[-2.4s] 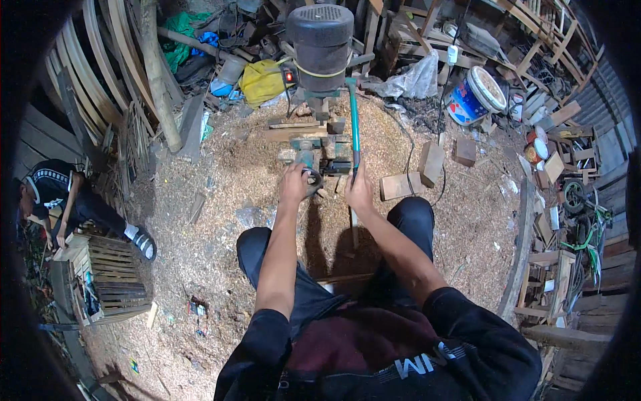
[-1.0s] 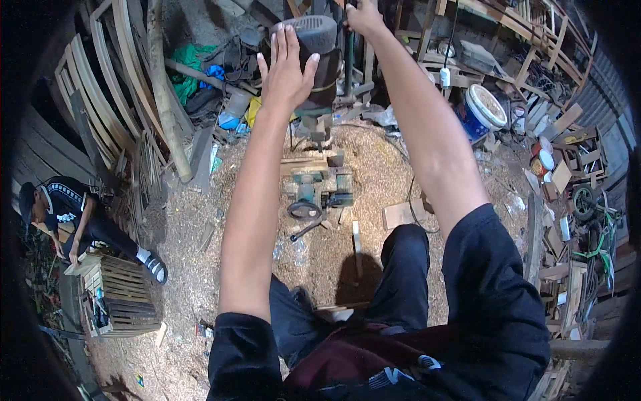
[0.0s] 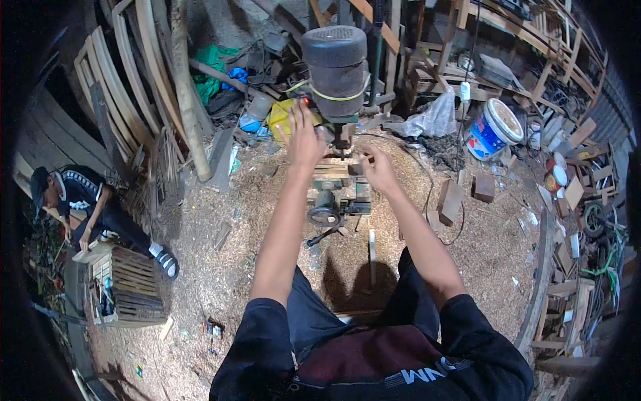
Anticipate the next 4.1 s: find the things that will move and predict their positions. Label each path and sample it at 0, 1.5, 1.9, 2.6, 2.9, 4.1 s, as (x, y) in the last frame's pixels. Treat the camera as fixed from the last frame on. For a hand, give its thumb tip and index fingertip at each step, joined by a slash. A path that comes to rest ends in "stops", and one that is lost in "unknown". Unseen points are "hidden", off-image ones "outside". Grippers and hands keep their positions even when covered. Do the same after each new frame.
left hand: (320, 129)/(303, 101) (308, 232)/(300, 227) (314, 224)/(300, 215) (324, 202)/(321, 197) (324, 203)/(322, 200) (326, 198)/(323, 193)
right hand: (364, 157)/(364, 146) (354, 239)/(359, 232) (365, 225)/(372, 221) (343, 210)/(359, 203) (345, 207)/(361, 205) (369, 203)/(366, 203)

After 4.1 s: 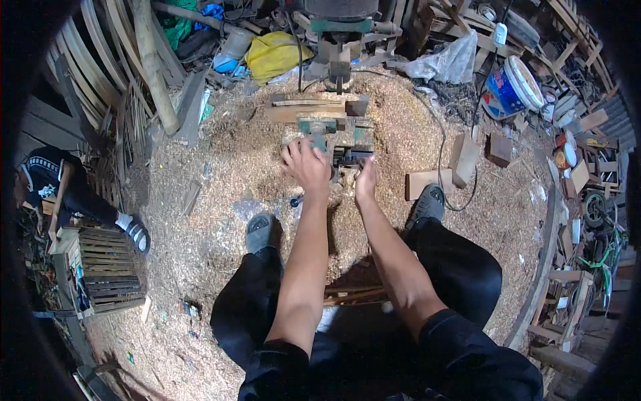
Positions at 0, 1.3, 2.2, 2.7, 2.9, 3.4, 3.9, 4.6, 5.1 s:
left hand: (315, 145)/(311, 139) (335, 168)/(316, 149) (337, 169)/(316, 151) (337, 168)/(317, 151) (337, 169)/(317, 152) (335, 167)/(315, 150) (335, 166)/(313, 150) (335, 166)/(314, 150) (333, 131)/(312, 113)
right hand: (372, 153)/(365, 153) (385, 160)/(370, 160) (345, 153)/(355, 156) (351, 149)/(356, 154) (350, 150)/(344, 160) (343, 163)/(353, 165) (357, 149)/(344, 158) (388, 152)/(373, 153) (399, 113)/(385, 118)

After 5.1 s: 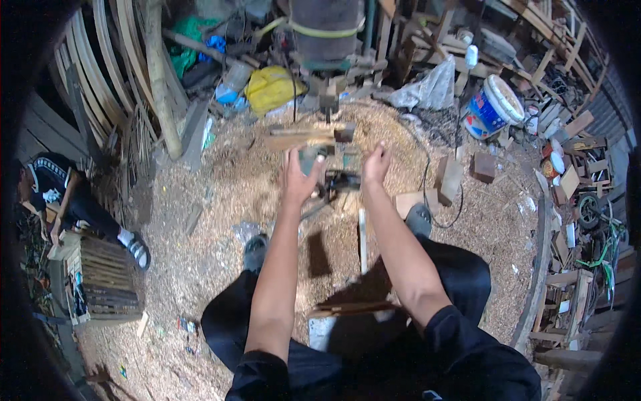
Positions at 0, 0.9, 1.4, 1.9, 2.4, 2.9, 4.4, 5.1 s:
teal feed lever with black grip: hidden (375, 4) (392, 88) (387, 71) (373, 25) hidden hidden hidden
dark grey mortiser motor head: (327, 28) (335, 10) (332, 17) (331, 19) (328, 28) (323, 64) stops
round metal handwheel: (311, 183) (311, 183) (311, 183) (311, 183) (311, 183) (302, 190) (313, 191) (325, 192)
left hand: (323, 156)/(304, 141) outside (310, 93)/(295, 69) (302, 84)/(286, 55) (331, 46)/(312, 10) (283, 205)/(278, 210) (288, 207)/(283, 210) (328, 208)/(319, 199)
right hand: (382, 139)/(371, 145) outside (412, 58)/(388, 73) (411, 48)/(389, 64) outside (319, 186)/(321, 177) (327, 188)/(332, 186) (358, 176)/(355, 166)

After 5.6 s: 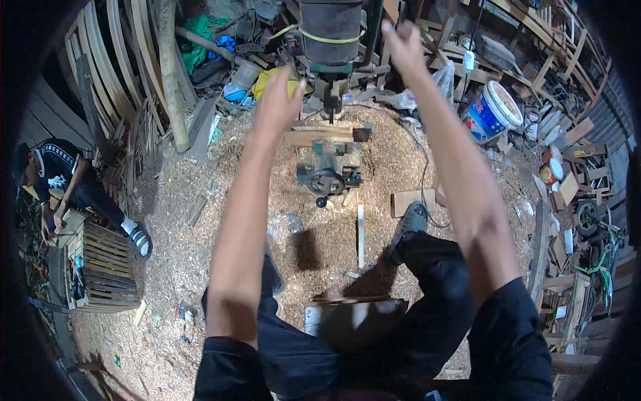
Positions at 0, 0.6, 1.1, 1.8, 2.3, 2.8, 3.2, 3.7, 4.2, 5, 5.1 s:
teal feed lever with black grip: (374, 25) (377, 24) (381, 94) (375, 107) (380, 38) (375, 15) (373, 3) stops
dark grey mortiser motor head: (330, 30) (334, 30) (333, 29) (331, 33) (330, 29) (334, 17) (329, 16) (329, 16) (329, 16) (336, 12) (335, 10)
left hand: (303, 80)/(290, 67) (331, 15)/outside (286, 98)/(281, 94) (326, 182)/(314, 164) (325, 130)/(305, 112) (349, 11)/outside (320, 127)/(305, 107) (306, 143)/(303, 130) (300, 72)/(289, 41) outside outside
right hand: (384, 25)/(402, 26) outside (399, 102)/(385, 109) (386, 136)/(380, 141) outside/(382, 7) outside (367, 115)/(366, 114) (354, 144)/(353, 138) (369, 45)/(368, 42) (384, 8)/(382, 5) outside

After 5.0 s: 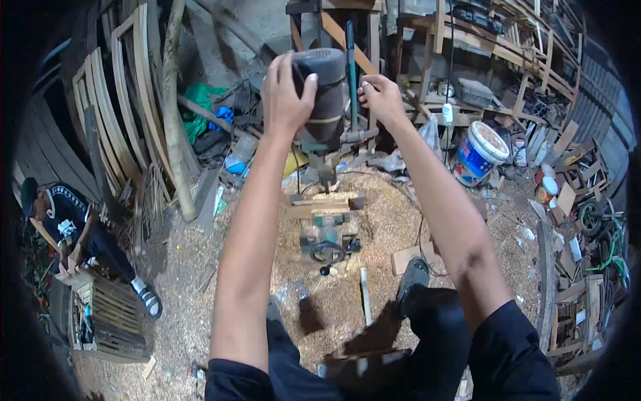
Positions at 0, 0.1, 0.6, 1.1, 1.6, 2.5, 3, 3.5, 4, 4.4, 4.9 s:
teal feed lever with black grip: (353, 75) (353, 75) (353, 77) (360, 86) (367, 165) (364, 183) (361, 204) (361, 206) (360, 206) (361, 201) (363, 116)
dark grey mortiser motor head: (320, 95) (320, 93) (324, 97) (322, 98) (320, 113) (321, 128) (321, 124) (322, 127) (321, 125) (319, 120) (317, 109)
left hand: (312, 78)/(291, 54) (332, 65)/(316, 45) (335, 67)/(320, 53) (330, 76)/(319, 59) (327, 161)/(310, 126) (326, 241)/(326, 236) (330, 247)/(321, 238) (330, 246)/(322, 241) (328, 245)/(322, 239) (325, 246)/(321, 237) (310, 140)/(298, 109)
right hand: (363, 83)/(361, 80) (360, 60)/(359, 59) (338, 28)/(347, 35) (358, 25)/(349, 43) (380, 147)/(368, 160) (356, 206)/(365, 212) (358, 245)/(369, 237) (357, 249)/(368, 242) (357, 249)/(366, 239) (358, 241)/(369, 224) (362, 79)/(353, 95)

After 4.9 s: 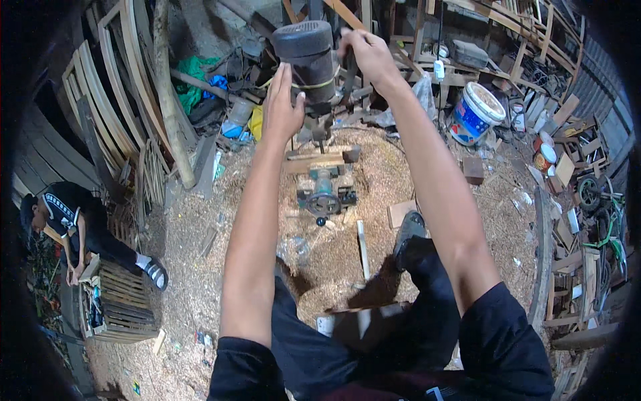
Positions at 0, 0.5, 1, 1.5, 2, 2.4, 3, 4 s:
teal feed lever with black grip: (351, 68) (344, 38) (344, 53) (344, 53) (344, 53) (344, 53) (347, 38) (357, 122)
left hand: (300, 92)/(287, 65) (306, 83)/(287, 51) (325, 214)/(302, 189) (319, 220)/(300, 191) (309, 203)/(297, 177) (311, 57)/(297, 26) (319, 55)/(300, 17) (310, 205)/(303, 194)
right hand: (346, 32)/(339, 48) (358, 5)/(352, 9) (344, 205)/(343, 189) (339, 218)/(342, 194) (339, 186)/(342, 170) (340, 38)/(368, 16) outside (369, 122)/(356, 129)

